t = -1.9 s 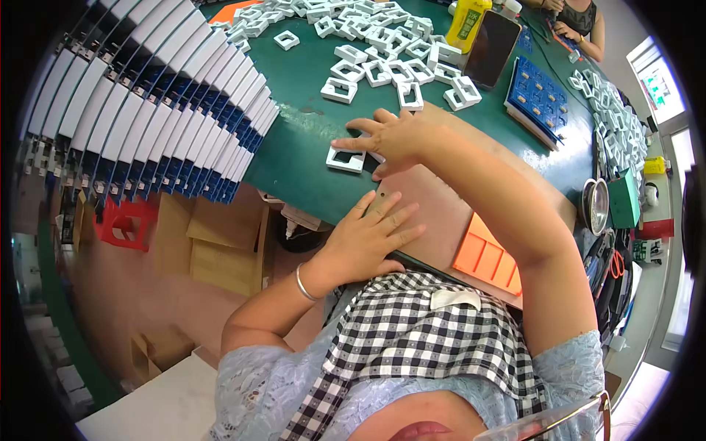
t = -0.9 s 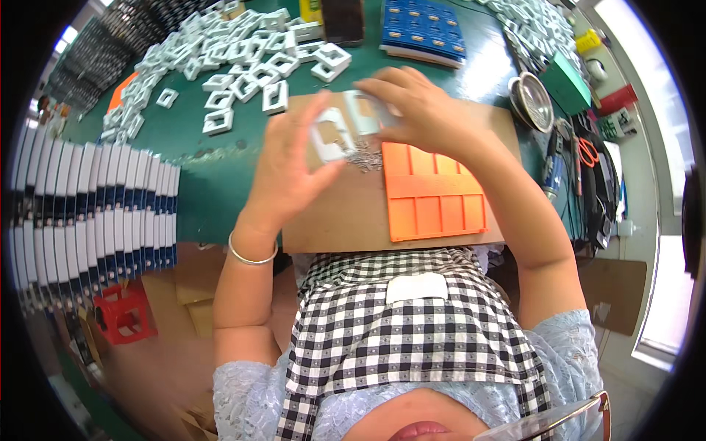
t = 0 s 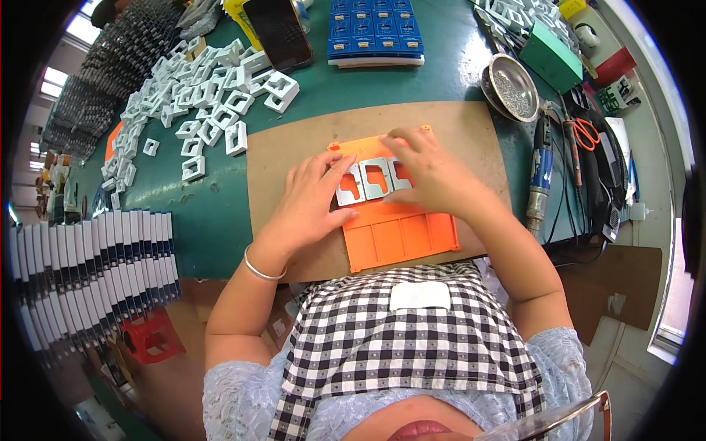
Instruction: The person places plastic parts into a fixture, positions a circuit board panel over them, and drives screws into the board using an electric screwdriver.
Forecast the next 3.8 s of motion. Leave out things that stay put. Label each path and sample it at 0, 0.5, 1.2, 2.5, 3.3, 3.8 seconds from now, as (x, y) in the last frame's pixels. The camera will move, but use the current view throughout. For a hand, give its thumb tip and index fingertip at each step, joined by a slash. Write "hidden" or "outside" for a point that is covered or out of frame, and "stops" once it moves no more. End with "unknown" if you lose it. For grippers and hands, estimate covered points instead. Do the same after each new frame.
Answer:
white plastic frame: (350, 184) (344, 183) (335, 182) stops
white plastic frame: (277, 100) (277, 100) (292, 103) (335, 112) (507, 152) (599, 198)
white plastic frame: (281, 86) (281, 86) (294, 93) (331, 105) (623, 179) (614, 186)
left hand: (351, 210)/(351, 161) (386, 218)/(385, 158) (305, 119)/(282, 84) (286, 128)/(299, 96) (497, 108)/(516, 101) (518, 95)/(518, 94)
right hand: (392, 193)/(387, 139) (409, 199)/(399, 157) (320, 106)/(295, 73) (352, 124)/(322, 92) (595, 191)/(623, 173) (597, 202)/(615, 187)

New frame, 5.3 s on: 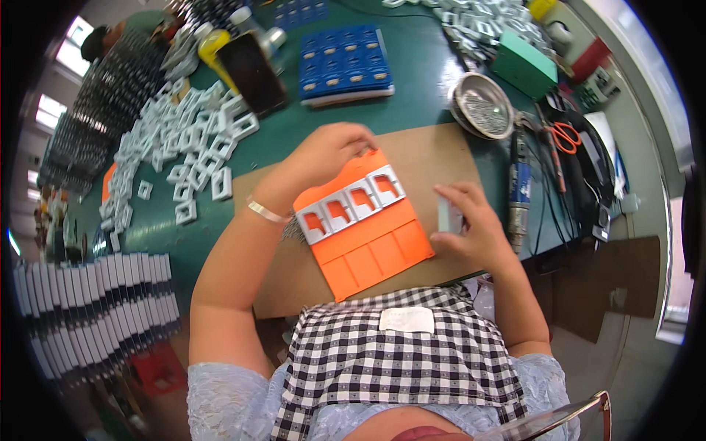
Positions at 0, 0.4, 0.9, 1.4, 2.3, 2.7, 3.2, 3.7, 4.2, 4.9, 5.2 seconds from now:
white plastic frame: (448, 215) (435, 236) (442, 265) (423, 256) (415, 260) (419, 260) stops
white plastic frame: hidden hidden hidden hidden hidden hidden hidden (225, 144) (225, 144) (233, 155) (229, 158)
left hand: (364, 142)/(372, 146) (491, 114)/(500, 111) (459, 108)/(465, 103) (345, 215)/(356, 178) (390, 219)/(405, 192) (381, 172)/(379, 169) (293, 171)/(286, 169) (263, 212)/(259, 205) (205, 181)/(200, 168) (215, 185)/(216, 175) (220, 191)/(215, 176)
right hand: (436, 240)/(437, 188) (419, 260)/(416, 227) (428, 283)/(430, 261) (423, 278)/(413, 223) (425, 278)/(413, 239) (424, 281)/(416, 233) (431, 276)/(427, 233) (430, 275)/(410, 245) (400, 230)/(379, 198) (255, 147)/(220, 147) (248, 159)/(212, 149)

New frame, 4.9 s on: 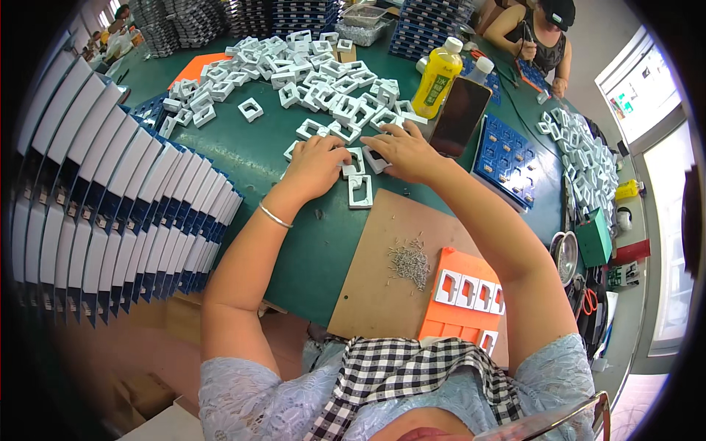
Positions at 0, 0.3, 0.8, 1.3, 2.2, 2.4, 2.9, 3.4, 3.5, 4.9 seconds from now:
white plastic frame: (360, 191) (360, 191) (360, 191) (358, 198) (442, 338) (442, 340) (446, 345) stops
white plastic frame: (353, 161) (354, 160) (355, 163) (354, 151) (473, 341) (459, 343) (453, 337) (445, 339) (458, 342) (458, 342)
white plastic frame: (376, 159) (371, 159) (371, 162) (364, 155) (481, 345) (469, 350) (466, 345) (473, 346) stops
blue circuit board panel: (507, 160) (507, 160) (507, 160) (507, 160) (507, 160) (507, 160) (507, 160) (507, 160) (507, 160) (528, 148)
left hand: (336, 168)/(345, 161) (338, 179)/(344, 162) (341, 183)/(345, 162) (350, 222)/(354, 202) (436, 317)/(439, 315) (432, 318)/(435, 313) (419, 356)/(446, 319) (413, 357)/(443, 319) (413, 360)/(444, 319) (530, 130)/(538, 131)
right hand: (395, 167)/(365, 140) (383, 172)/(358, 136) (374, 177)/(350, 137) (367, 170)/(353, 135) (475, 358)/(484, 324) (462, 356)/(469, 326) (449, 355)/(467, 315) (434, 358)/(449, 322) (448, 372)/(462, 334) (575, 389)/(572, 371)

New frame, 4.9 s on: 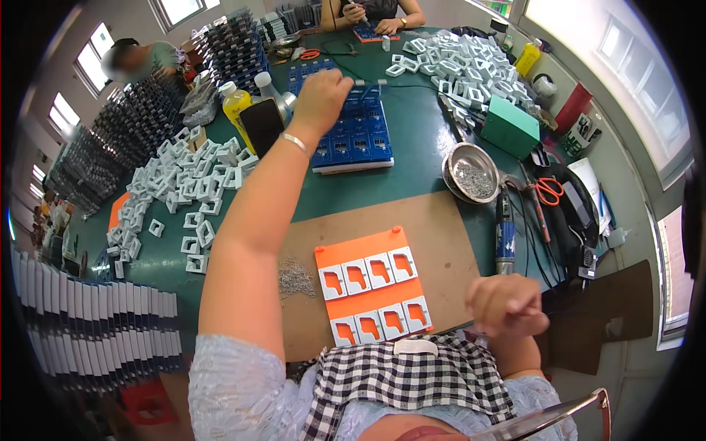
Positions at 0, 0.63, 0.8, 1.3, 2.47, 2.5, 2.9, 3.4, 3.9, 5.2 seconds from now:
blue circuit board panel: (359, 105) (364, 184) (372, 228) (474, 239) (388, 263) (386, 266) (364, 271) (368, 287) stops
smartphone: (263, 126) (265, 129) (266, 130) (268, 132) (277, 162) stops
left hand: (342, 90)/(351, 84) (308, 109)/(317, 99) (306, 165)/(320, 149) (287, 130)/(231, 118) (346, 326)/(345, 293) (348, 333)/(345, 299) (322, 326)/(302, 290) (334, 346)/(317, 308) (338, 344)/(322, 303) (345, 360)/(338, 327)
right hand: (539, 325)/(506, 309) (449, 238)/(457, 207) (432, 268)/(436, 255) (520, 277)/(518, 271) (454, 272)/(445, 271) (450, 275)/(441, 273) (421, 295)/(422, 260) (420, 313)/(424, 281) (423, 313)/(426, 282) (435, 331)/(431, 290)

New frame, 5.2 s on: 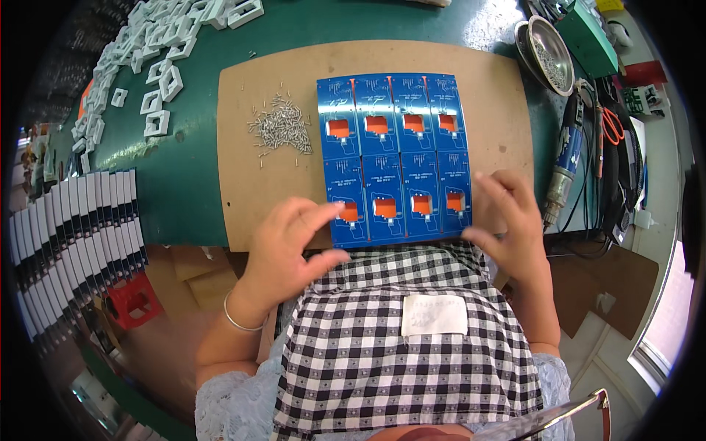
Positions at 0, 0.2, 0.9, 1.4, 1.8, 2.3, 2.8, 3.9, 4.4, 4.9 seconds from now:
blue electric screwdriver: (567, 152) (567, 152) (567, 152) (567, 152) (571, 150) (570, 147) (624, 202) (617, 272) stops
left hand: (343, 253)/(340, 204) (349, 253)/(350, 212) (352, 258)/(353, 217) (349, 253)/(352, 213) (308, 190)/(310, 156) (299, 118)/(301, 113) (327, 132)/(333, 121) (431, 229)/(442, 226) (431, 230)/(441, 225) (436, 228)/(444, 222)
right hand: (466, 234)/(478, 176) (453, 242)/(454, 192) (457, 243)/(462, 209) (456, 241)/(462, 207) (558, 182)/(574, 160) (562, 151)/(569, 143) (644, 218)/(626, 150) (602, 300)/(620, 219) (595, 296)/(616, 218) (596, 298)/(615, 218)

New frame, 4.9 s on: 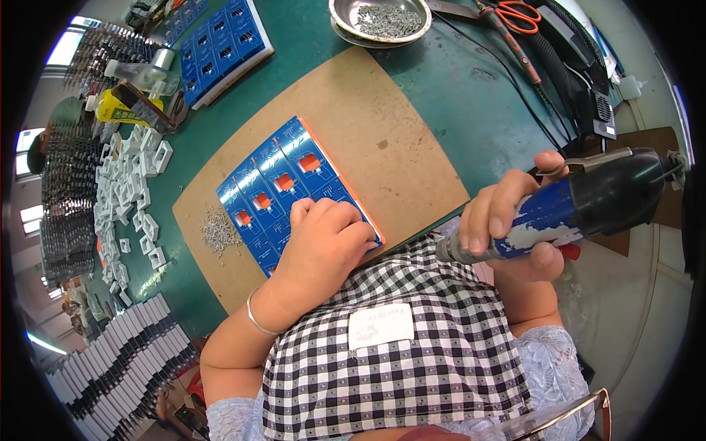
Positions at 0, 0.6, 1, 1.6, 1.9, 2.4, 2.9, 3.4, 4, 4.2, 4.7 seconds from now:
blue electric screwdriver: (552, 213) (519, 271) (404, 294) (326, 315) (275, 320) (514, 191) (422, 217) (467, 221) (396, 280) (337, 296) (257, 329)
left hand: (366, 246)/(365, 240) (378, 246)/(377, 238) (386, 247)/(383, 239) (395, 250)/(384, 236) (398, 245)/(391, 229) (345, 243)/(337, 229) (251, 252)/(246, 247) (353, 255)/(357, 250) (362, 252)/(363, 244) (366, 256)/(364, 243) (373, 247)/(369, 240)
right hand: (547, 254)/(537, 128) (507, 324)/(540, 166) (428, 313)/(453, 185) (385, 318)/(399, 236) (374, 331)/(402, 235) (583, 187)/(546, 76) (514, 228)/(481, 82) (531, 247)/(505, 114) (465, 323)/(483, 167) (428, 336)/(445, 198) (368, 361)/(380, 257)

